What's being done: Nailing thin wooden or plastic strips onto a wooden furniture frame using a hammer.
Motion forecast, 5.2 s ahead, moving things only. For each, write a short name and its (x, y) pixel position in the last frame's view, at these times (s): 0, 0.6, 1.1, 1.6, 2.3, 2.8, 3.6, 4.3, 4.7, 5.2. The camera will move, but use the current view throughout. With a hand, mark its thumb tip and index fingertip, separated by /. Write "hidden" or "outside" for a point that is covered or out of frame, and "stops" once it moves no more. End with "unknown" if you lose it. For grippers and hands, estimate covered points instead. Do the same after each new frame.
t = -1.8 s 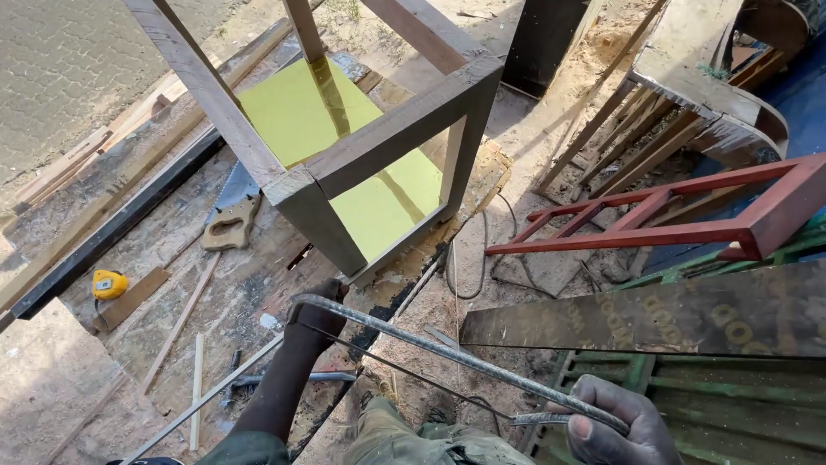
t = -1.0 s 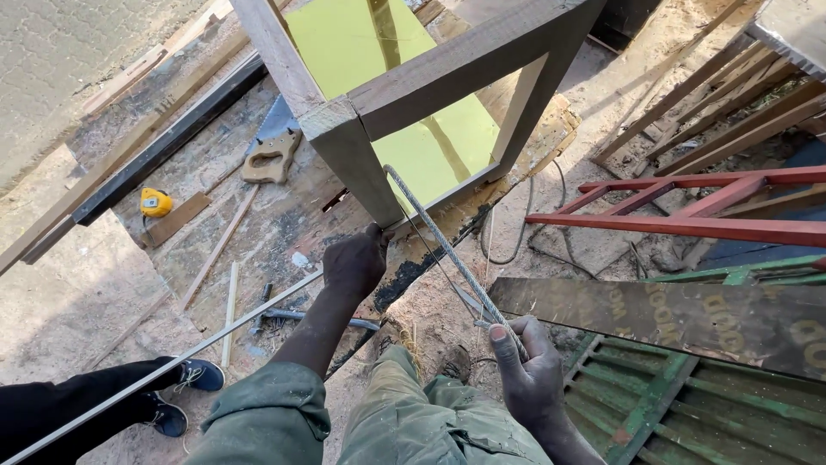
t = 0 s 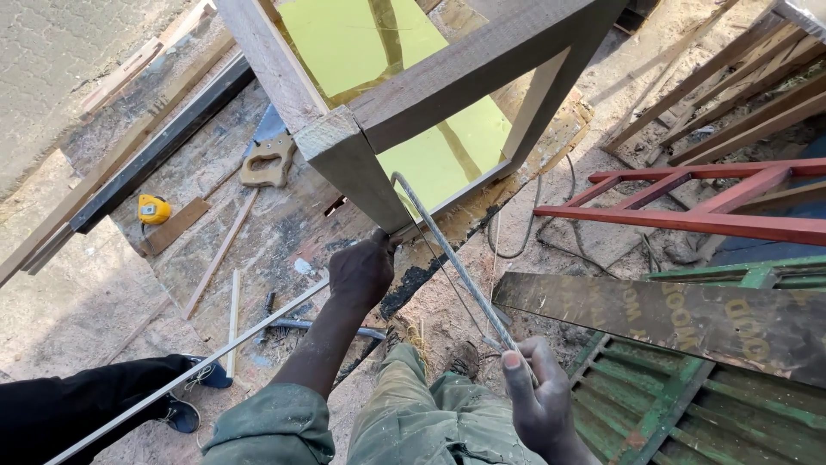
metal-framed hacksaw: (452, 267) (426, 234) (413, 224) (404, 219) (432, 256) (426, 229) (363, 290) (298, 251) stops
long thin trim strip: (194, 371) (228, 342) (253, 327) (295, 301) (323, 292) (314, 305) (264, 121) (252, 95) (218, 180) (218, 180)
short thin trim strip: hidden hidden hidden hidden hidden (462, 169) (462, 169) (448, 179) (440, 184) (474, 173)
left hand: (389, 246)/(388, 233) (403, 234)/(381, 222) (399, 240)/(377, 212) (407, 232)/(389, 237) (411, 229)/(395, 223) (412, 233)/(396, 223) (262, 142)/(265, 133) (267, 113)/(238, 76) (398, 285)/(401, 265) (440, 194)/(436, 191)
right hand: (512, 357)/(511, 372) (459, 288)/(460, 292) (443, 265)/(450, 274) (442, 260)/(449, 263) (506, 323)/(499, 315) (494, 292)/(490, 297) (432, 284)/(414, 310) (468, 185)/(463, 193) (469, 155)/(466, 177) (488, 153)/(480, 178)

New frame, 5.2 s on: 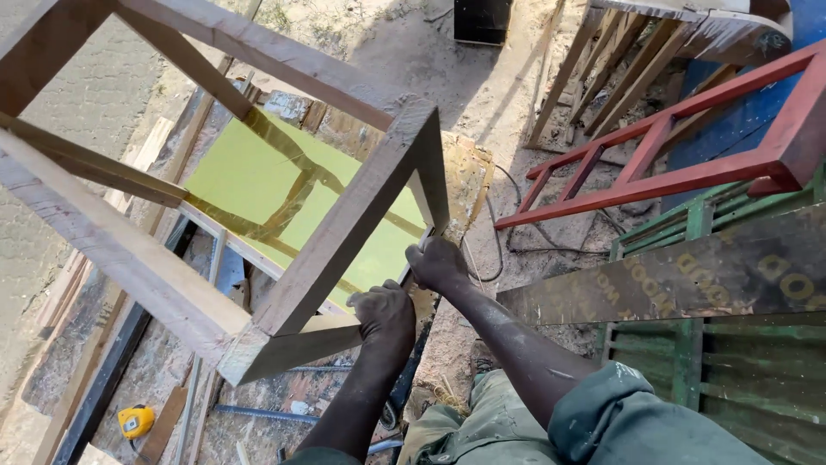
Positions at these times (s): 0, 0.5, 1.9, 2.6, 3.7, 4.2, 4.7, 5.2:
short thin trim strip: (410, 265) (414, 263) (373, 311) stops
metal pipe hammer: (382, 447) (382, 447) (382, 447) (318, 426) (506, 305) (522, 320) (476, 246) (466, 242)
left hand: (388, 300)/(384, 299) (387, 310)/(380, 312) outside outside (419, 315)/(419, 309) (417, 244)/(421, 240) stops
right hand: (413, 244)/(417, 267) (425, 231)/(424, 250) (404, 406)/(421, 406) outside (518, 365)/(527, 388) (542, 362)/(546, 390) (497, 291)/(501, 312) (484, 280)/(494, 300)

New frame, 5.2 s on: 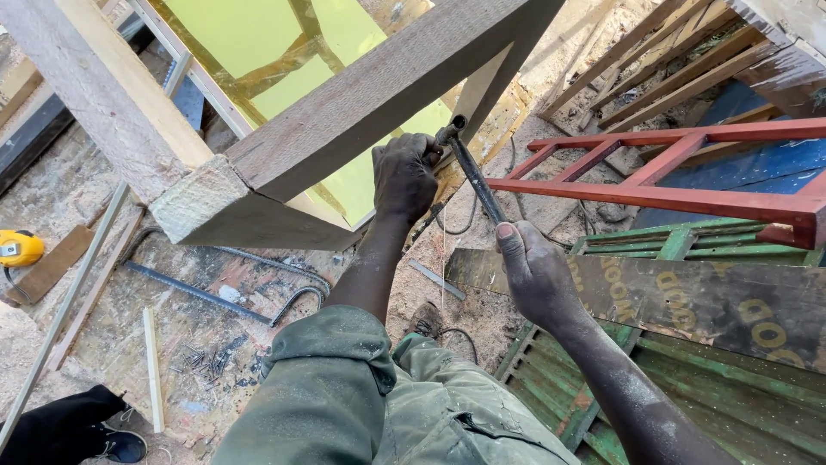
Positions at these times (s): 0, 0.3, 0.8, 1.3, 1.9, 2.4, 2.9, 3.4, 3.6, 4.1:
left hand: (441, 154)/(436, 155) (438, 154)/(433, 157) (431, 173)/(424, 162) (428, 170)/(420, 169) (429, 172)/(423, 173) (427, 173)/(423, 173) (427, 175)/(418, 143) (430, 176)/(421, 147) (429, 175)/(420, 147) (434, 177)/(424, 166)
right hand: (507, 221)/(502, 248) (507, 221)/(502, 246) (512, 227)/(507, 254) (502, 220)/(500, 247) (506, 227)/(499, 251) (506, 226)/(508, 251) (485, 232)/(495, 254) (497, 240)/(493, 253) (491, 240)/(492, 257) (496, 233)/(495, 261)

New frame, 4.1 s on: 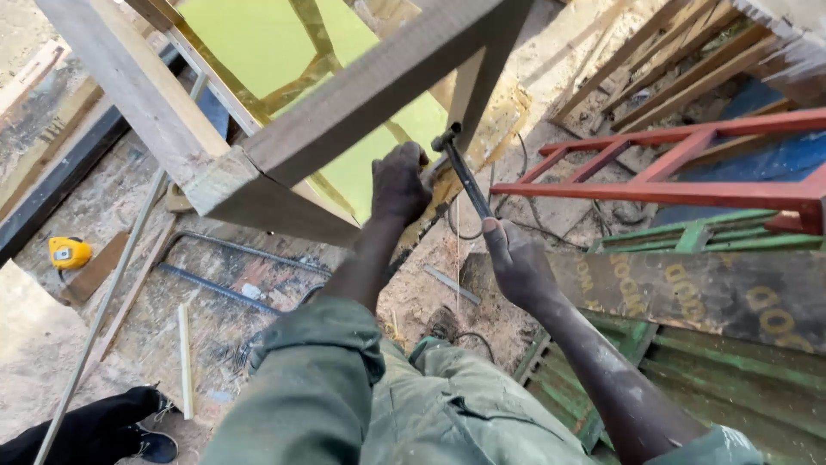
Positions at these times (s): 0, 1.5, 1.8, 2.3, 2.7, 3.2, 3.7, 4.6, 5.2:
metal pipe hammer: (465, 176) (508, 238) (471, 257) (477, 269) (493, 266) (485, 268) (454, 217) (441, 195) (426, 207)
left hand: (433, 175)/(422, 164) (316, 329)/(319, 345) (182, 387)/(198, 395) (202, 351)/(195, 366) (359, 301)/(363, 301) (385, 195)/(395, 189) (396, 187)/(396, 190) (394, 193)/(394, 192) (378, 219)/(376, 212)
right hand: (487, 221)/(491, 250) (522, 282)/(520, 323) (492, 299)/(496, 339) (497, 321)/(500, 354) (511, 320)/(513, 353) (506, 323)/(508, 354) (486, 267)/(487, 295) (465, 248)/(472, 269) (456, 255)/(463, 280)

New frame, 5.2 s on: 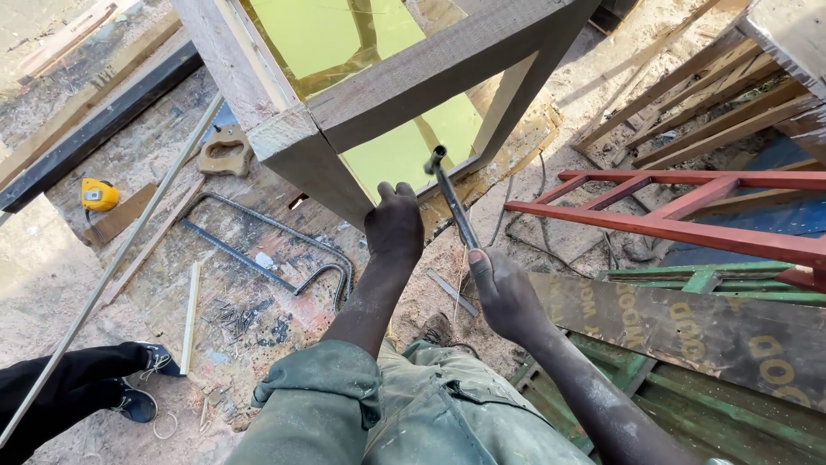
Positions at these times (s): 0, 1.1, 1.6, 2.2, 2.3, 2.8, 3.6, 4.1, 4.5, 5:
metal pipe hammer: (453, 201) (458, 199) (451, 210) (461, 207) (460, 207) (463, 205) (431, 251) (443, 247) (444, 258) (426, 279)
left hand: (403, 208)/(402, 201) (405, 211)/(404, 202) (404, 210)/(402, 202) (388, 242)/(361, 239) (389, 229)/(340, 218) (382, 225)/(344, 196) (252, 321)/(256, 324) (250, 302)/(249, 303) (310, 185)/(325, 188) (356, 170)/(380, 166)
right hand: (475, 250)/(476, 278) (473, 245)/(474, 273) (466, 249)/(469, 274) (478, 260)/(474, 292) (476, 264)/(475, 290) (478, 260)/(475, 293) (455, 302)/(464, 336) (467, 303)/(466, 328) (457, 306)/(448, 341) (421, 324)/(404, 356)

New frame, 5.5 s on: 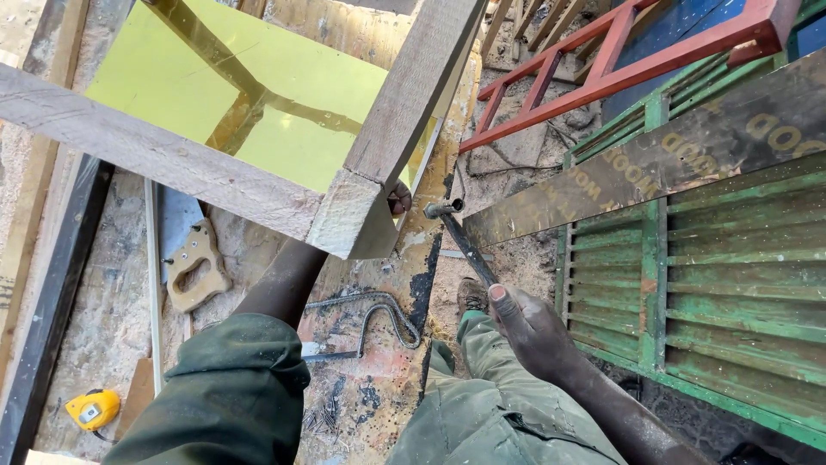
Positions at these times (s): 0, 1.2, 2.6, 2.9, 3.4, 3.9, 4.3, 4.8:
metal pipe hammer: (466, 245) (485, 213) (450, 213) (450, 213) (456, 226) (457, 225) (490, 294) hidden
left hand: (358, 217)/(358, 200) (404, 283)/(359, 250) (410, 239)/(379, 233) (412, 237)/(383, 231) (411, 236)/(378, 233) (409, 239)/(368, 231) (395, 276)/(359, 264) (255, 421)/(251, 413)
right hand: (497, 288)/(498, 324) (521, 267)/(513, 302) (500, 247)/(511, 267) (500, 248)/(508, 265) (499, 250)/(508, 263) (506, 250)/(510, 262) (541, 316)/(558, 321) (420, 357)/(444, 345)

